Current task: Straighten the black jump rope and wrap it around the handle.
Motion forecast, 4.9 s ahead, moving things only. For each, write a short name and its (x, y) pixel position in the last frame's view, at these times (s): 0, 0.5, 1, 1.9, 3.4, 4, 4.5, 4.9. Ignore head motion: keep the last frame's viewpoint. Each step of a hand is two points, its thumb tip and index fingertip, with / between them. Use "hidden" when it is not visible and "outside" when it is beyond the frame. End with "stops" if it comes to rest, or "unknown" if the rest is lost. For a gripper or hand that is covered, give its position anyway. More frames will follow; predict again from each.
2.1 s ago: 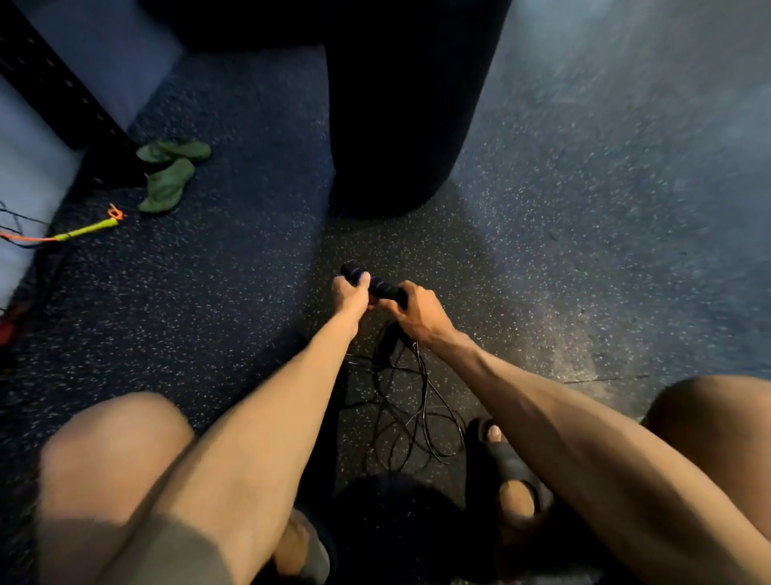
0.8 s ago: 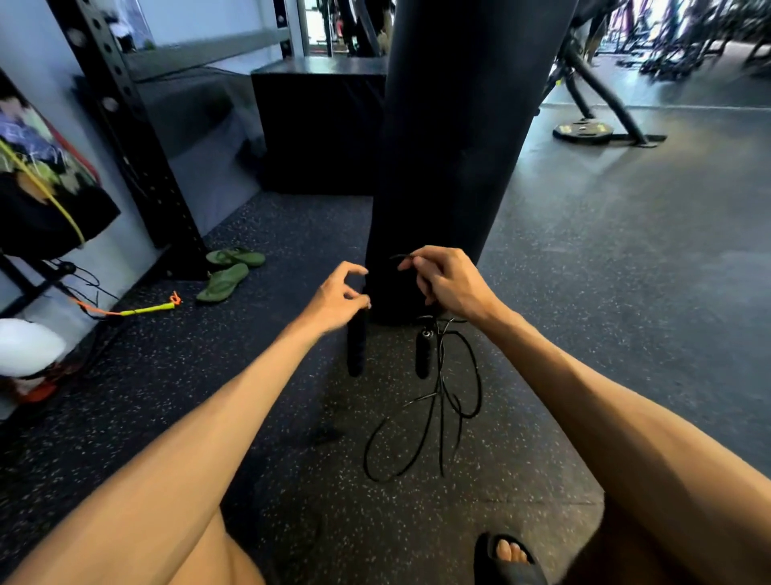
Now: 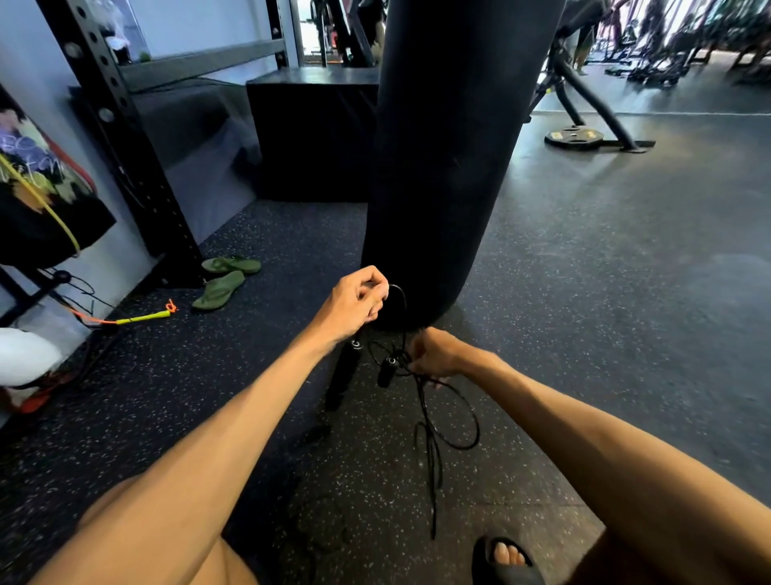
black jump rope: (404, 362) (408, 332) (409, 337) (419, 372) (405, 372) (403, 363) (383, 350) (426, 372)
left hand: (381, 287)/(380, 297) (255, 256)/(259, 260) (307, 266)/(311, 277) (381, 295)/(374, 328) (376, 283)/(394, 305) (353, 240)/(363, 251) (321, 237)/(343, 248) (369, 283)/(377, 306)
right hand: (413, 367)/(418, 369) (493, 379)/(488, 382) (481, 357)/(481, 352) (409, 270)/(409, 286) (403, 271)/(401, 282) (395, 308)/(402, 326) (386, 356)/(391, 355) (391, 287)/(388, 299)

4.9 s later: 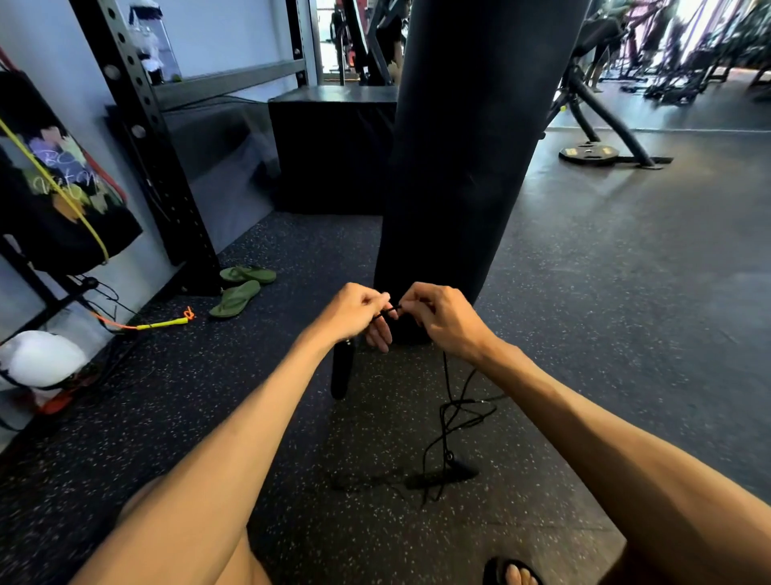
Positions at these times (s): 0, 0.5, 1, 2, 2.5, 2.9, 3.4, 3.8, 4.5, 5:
black jump rope: (440, 386) (438, 386) (405, 361) (410, 334) (405, 330) (398, 330) (410, 339) (408, 315) (393, 331) (412, 340)
left hand: (385, 296)/(392, 319) (396, 274)/(398, 293) (343, 247)/(359, 253) (398, 271)/(396, 296) (340, 242)/(362, 249) (364, 264)/(374, 284) (404, 278)/(411, 306) (359, 246)/(381, 257) (384, 277)/(387, 301) (405, 281)/(400, 307)
right hand: (406, 301)/(404, 312) (423, 277)/(430, 296) (408, 374)/(415, 375) (429, 274)/(441, 289) (420, 361)/(427, 359) (405, 328)/(408, 334) (426, 276)/(434, 290) (415, 324)/(424, 347) (410, 309)/(411, 320) (421, 283)/(429, 297)

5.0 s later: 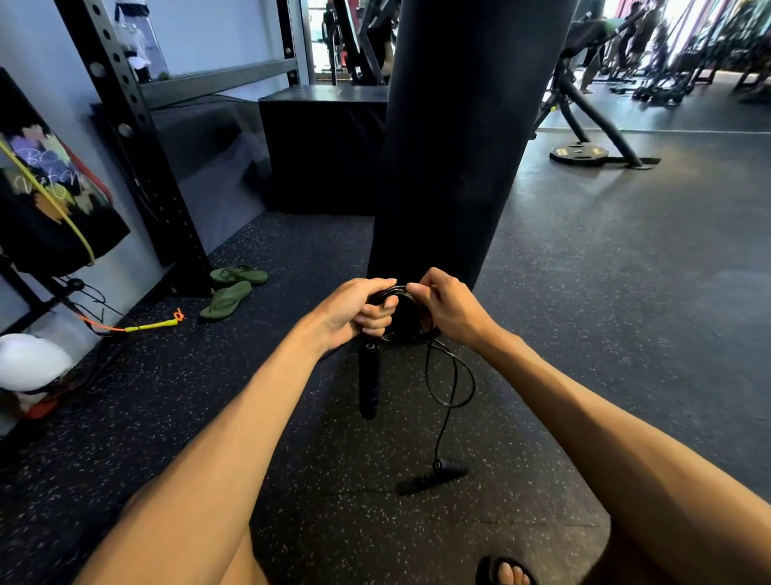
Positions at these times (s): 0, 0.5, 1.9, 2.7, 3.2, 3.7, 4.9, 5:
black jump rope: (402, 340) (389, 312) (350, 338) (383, 334) (376, 331) (390, 335) (383, 301) (375, 301)
left hand: (395, 281)/(390, 306) (349, 251)/(351, 277) (225, 300)/(244, 308) (376, 278)/(371, 301) (338, 258)/(359, 266) (379, 297)/(382, 317) (347, 254)/(352, 269) (336, 255)/(345, 268)
right hand: (412, 283)/(420, 296) (418, 328)/(418, 342) (556, 358)/(561, 363) (406, 342)/(407, 327) (398, 377)/(404, 377) (407, 310)/(405, 318) (406, 347)/(413, 335) (407, 350)/(410, 337)

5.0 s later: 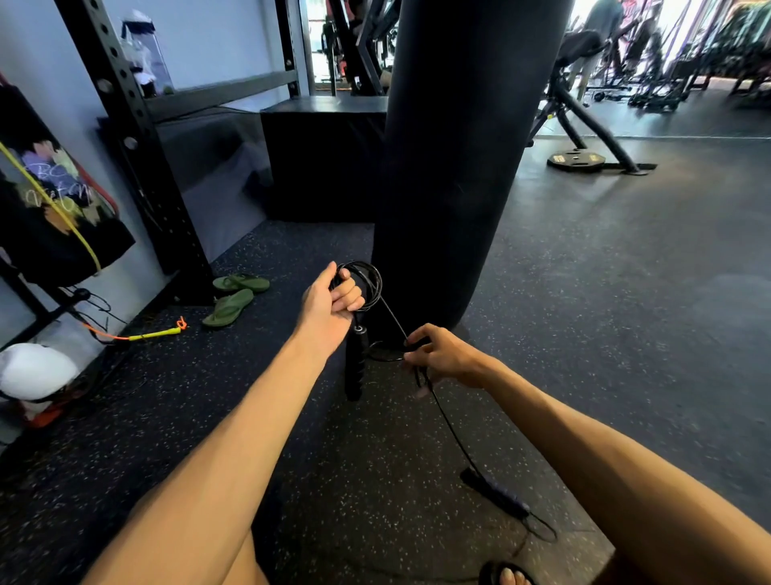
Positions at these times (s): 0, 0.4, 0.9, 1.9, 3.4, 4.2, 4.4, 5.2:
black jump rope: (376, 309) (344, 306) (344, 313) (368, 326) (373, 309) (380, 325) (397, 326) (362, 316)
left hand: (337, 265)/(346, 277) (280, 288)/(289, 291) (300, 275)/(309, 283) (335, 268)/(353, 272) (337, 263)/(360, 262) (378, 296)/(384, 312) (399, 302)/(414, 329) (336, 261)/(357, 266)
right hand: (407, 356)/(410, 344) (473, 369)/(470, 358) (465, 368)/(463, 369) (394, 351)/(395, 365) (423, 335)/(423, 346) (420, 286)/(423, 288) (438, 276)/(441, 281) (398, 372)/(400, 371)

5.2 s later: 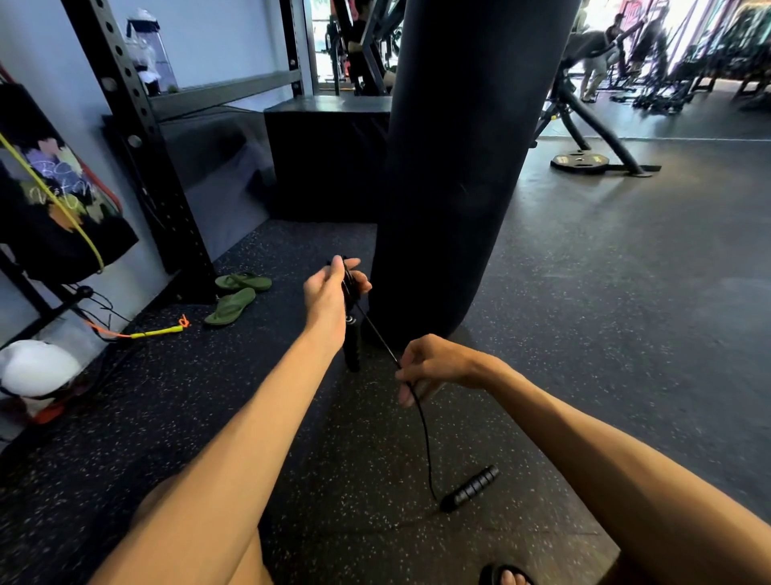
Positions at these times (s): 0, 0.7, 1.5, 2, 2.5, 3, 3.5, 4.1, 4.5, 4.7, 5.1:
black jump rope: (365, 316) (390, 329) (389, 304) (370, 323) (393, 340) (396, 329) (368, 311) (362, 322) (385, 339) (370, 347) (269, 343)
left hand: (339, 261)/(360, 266) (397, 294)/(401, 325) (365, 252)/(390, 267) (371, 273)/(373, 294) (399, 300)/(393, 329) (385, 272)/(390, 297) (340, 249)/(362, 262) (363, 277)/(356, 298) (385, 304)/(380, 339) (367, 301)/(361, 333) (255, 295)/(256, 321)
right hand: (400, 373)/(402, 372) (418, 290)/(421, 299) (414, 365)/(418, 370) (386, 334)/(385, 343) (401, 302)/(417, 305) (410, 306)/(410, 331) (398, 385)/(402, 381) (386, 343)/(393, 347) (399, 306)/(406, 315) (376, 304)/(383, 312) (266, 306)/(264, 318)

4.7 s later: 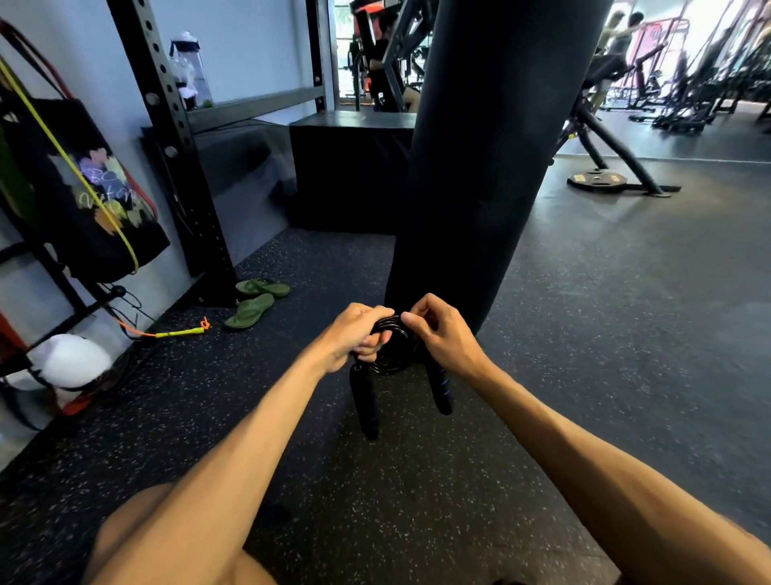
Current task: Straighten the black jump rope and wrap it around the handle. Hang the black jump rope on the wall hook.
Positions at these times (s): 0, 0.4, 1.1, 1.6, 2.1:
black jump rope: (393, 353) (297, 346) (131, 394) (24, 444) outside
left hand: (391, 309)/(384, 339) (285, 299)/(286, 324) (108, 370)/(110, 379) outside outside
right hand: (400, 312)/(406, 320) (296, 310)/(292, 321) (134, 376)/(131, 379) (14, 429)/(19, 425) outside

